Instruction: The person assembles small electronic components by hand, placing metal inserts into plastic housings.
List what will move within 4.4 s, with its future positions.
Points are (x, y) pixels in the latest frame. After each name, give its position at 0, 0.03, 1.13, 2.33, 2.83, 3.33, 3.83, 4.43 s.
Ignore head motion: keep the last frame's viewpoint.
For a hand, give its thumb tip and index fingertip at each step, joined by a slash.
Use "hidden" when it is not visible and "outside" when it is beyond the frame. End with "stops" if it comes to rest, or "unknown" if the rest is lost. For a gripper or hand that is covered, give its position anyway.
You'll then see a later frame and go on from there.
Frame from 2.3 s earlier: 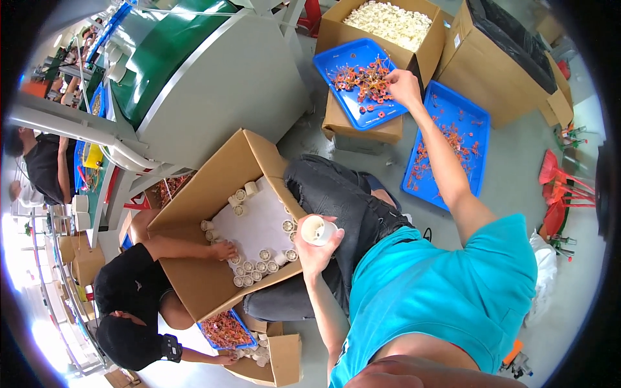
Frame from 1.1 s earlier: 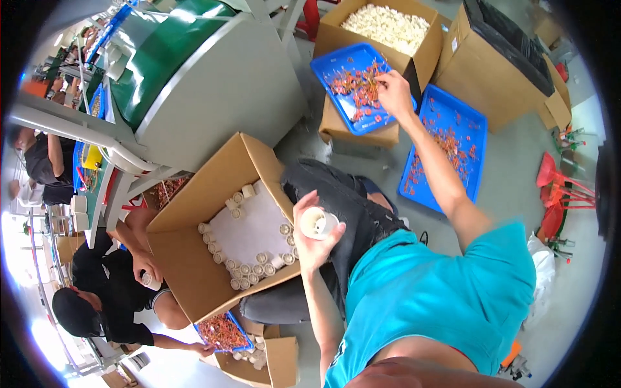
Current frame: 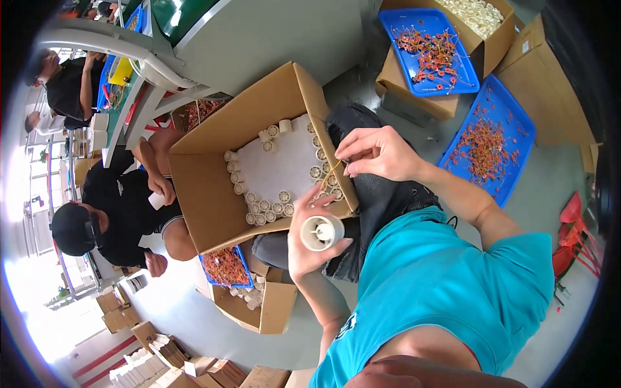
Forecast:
white plastic housing: (321, 233) (316, 233) (308, 206) (316, 202) (320, 198) (286, 74) (149, 4) (162, 1)
small insert with orange wires: (334, 169) (334, 170) (317, 194) (312, 199) (316, 194) (297, 74) hidden hidden
left hand: (350, 239)/(331, 212) (345, 238)/(324, 213) (324, 195)/(299, 189) (327, 196)/(308, 184) (325, 192)/(309, 180) (287, 158)/(265, 140) (295, 200)/(288, 196) (274, 167)/(269, 164)
right hand: (352, 169)/(341, 162) (351, 169)/(341, 162) (334, 191)/(322, 185) (325, 203)/(317, 201) (321, 202)/(317, 199) (291, 87)/(291, 70) (153, 11)/outside (366, 6)/outside

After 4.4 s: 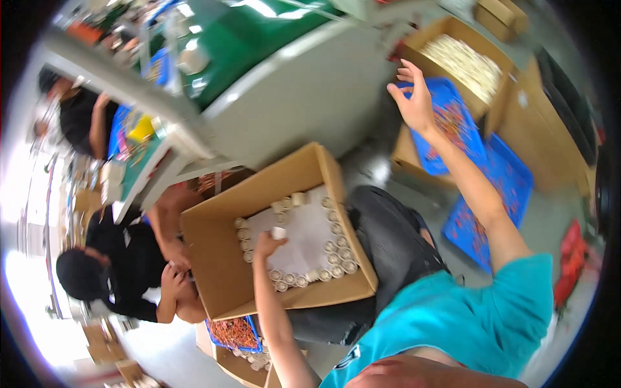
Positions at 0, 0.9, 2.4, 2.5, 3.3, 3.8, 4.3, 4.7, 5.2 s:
white plastic housing: (278, 233) (328, 277) (376, 288) (392, 281) (339, 293) (346, 285) (348, 285) stops
small insert with orange wires: hidden hidden (397, 195) (383, 240) (379, 244) (363, 288) (361, 287) (356, 284) (355, 283)
left hand: (286, 241)/(280, 237) (326, 284)/(326, 263) (398, 290)/(380, 272) (396, 280)/(385, 266) (365, 286)/(343, 278) (365, 276)/(343, 273) (366, 276)/(345, 272) (362, 277)/(348, 268) (362, 278)/(351, 269)
right hand: (388, 87)/(400, 62) (428, 138)/(429, 136) (420, 191)/(413, 181) (398, 240)/(389, 232) (391, 242)/(385, 231) (377, 283)/(372, 282) (374, 280)/(370, 278) (364, 287)/(357, 282) (362, 288)/(356, 285)

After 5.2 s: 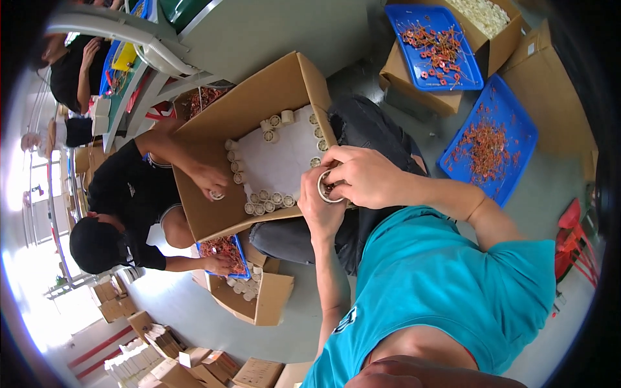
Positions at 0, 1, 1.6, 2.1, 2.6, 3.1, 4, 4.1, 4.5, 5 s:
white plastic housing: (330, 186) (320, 174) (243, 3) outside outside outside outside outside hidden hidden
white plastic housing: hidden hidden hidden hidden (279, 133) (323, 181) (338, 188) (332, 195) (335, 211) (313, 196)
small insert with orange wires: hidden hidden hidden hidden hidden hidden (347, 147) (337, 162) (341, 152) (332, 178)
left hand: (341, 183)/(326, 167) (331, 173)/(310, 157) (325, 158)/(306, 153) (334, 164)/(322, 159) (282, 142)/(275, 129) (326, 196)/(321, 164) (362, 192)/(338, 171) (357, 198)/(334, 178) (359, 215)/(339, 193) (332, 182)/(303, 179)
right hand: (337, 190)/(331, 186) (325, 182)/(319, 172) (244, 12)/outside outside (443, 36)/(443, 29) (430, 58)/(426, 55) (359, 150)/(347, 142) (350, 164)/(338, 154) (352, 149)/(344, 140) (348, 174)/(342, 166)

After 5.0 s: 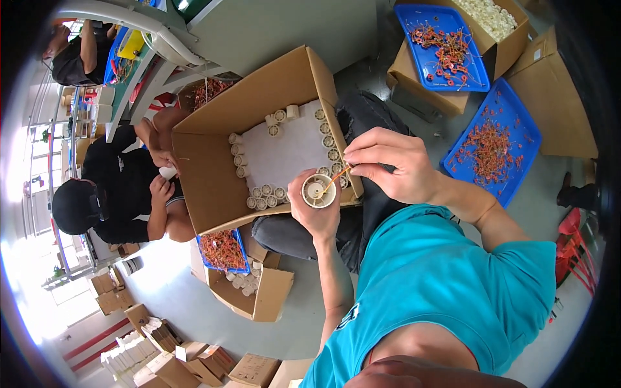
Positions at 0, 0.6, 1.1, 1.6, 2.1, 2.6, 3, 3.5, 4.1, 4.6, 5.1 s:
white plastic housing: (318, 191) (315, 193) (327, 183) (335, 184) (334, 185) (332, 156) (362, 81) outside outside outside outside
white plastic housing: hidden hidden hidden hidden hidden hidden hidden hidden hidden (297, 161) (314, 166)
left hand: (338, 178)/(309, 174) (332, 176)/(302, 176) (335, 177)/(316, 167) (343, 180)/(326, 167) (346, 182)/(327, 168) (351, 162)/(324, 140) (304, 130)/(289, 118) (336, 121)/(328, 113) (294, 125)/(279, 122) (297, 172)/(292, 147) (320, 170)/(313, 154)
right hand: (356, 169)/(351, 161) (351, 173)/(346, 165) (334, 189)/(328, 182) (340, 190)/(333, 182) (339, 188)/(333, 185) (346, 167)/(333, 157) (370, 89)/(372, 77) outside outside (445, 46)/(444, 44) (438, 56)/(436, 54)

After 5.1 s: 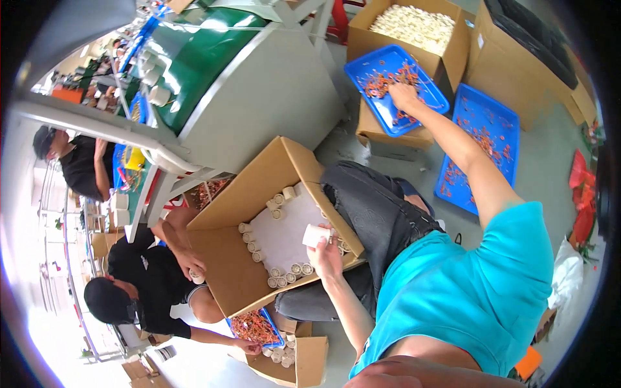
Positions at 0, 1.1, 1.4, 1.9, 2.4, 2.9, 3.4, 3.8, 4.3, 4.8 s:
white plastic housing: (316, 237) (322, 268) (313, 266) (312, 259) (317, 256) (324, 251) (325, 249) (325, 246) (325, 214) (166, 97)
small insert with orange wires: hidden (327, 222) (328, 220) (322, 249) (319, 252) (320, 252) hidden hidden hidden hidden
left hand: (322, 239)/(313, 226) (348, 267)/(330, 252) (335, 257)/(311, 251) (320, 242)/(297, 248) (324, 242)/(302, 245) (328, 243)/(310, 241) (331, 239)/(315, 236) (328, 235)/(315, 233) (336, 225)/(307, 198) (303, 194)/(285, 187)
right hand: (399, 95)/(397, 93) (331, 220)/(321, 216) (336, 213)/(326, 209) (336, 241)/(324, 238) (328, 254)/(320, 247) (325, 258)/(320, 253) (327, 250)/(322, 249) (326, 249)/(320, 245) (331, 228)/(320, 212) (173, 105)/(168, 88)

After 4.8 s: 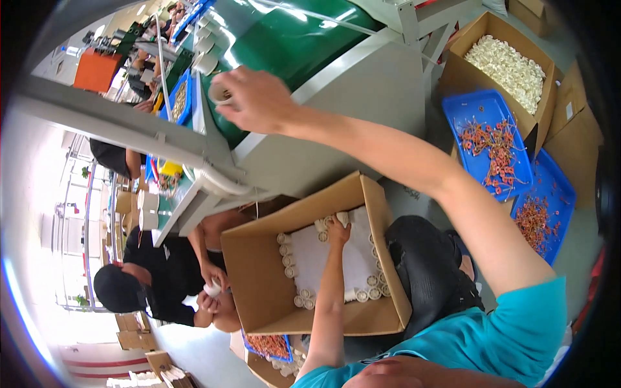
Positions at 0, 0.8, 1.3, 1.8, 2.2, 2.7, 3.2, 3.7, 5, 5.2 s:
white plastic housing: (222, 93) (214, 89) (214, 83) stops
white plastic housing: hidden hidden (323, 268) (340, 292) (341, 289) (340, 290) (392, 334) (370, 337) (371, 313) (372, 317)
small insert with orange wires: hidden hidden hidden hidden hidden hidden (403, 278) (385, 298) (371, 321) (370, 320)
left hand: (352, 223)/(334, 210) (350, 232)/(337, 224) (322, 275)/(322, 260) (332, 292)/(337, 280) (335, 288)/(338, 276) (336, 289)/(337, 275) (406, 326)/(392, 320) (395, 326)/(376, 319) (376, 307)/(365, 303) (378, 310)/(367, 306)
right hand: (230, 108)/(227, 82) (215, 109)/(208, 71) (423, 166)/(425, 153) (472, 144)/(473, 136) (486, 141)/(484, 131) (508, 146)/(509, 130) (423, 274)/(413, 264) (405, 289)/(398, 282) (376, 325)/(372, 321) (376, 328)/(371, 323)

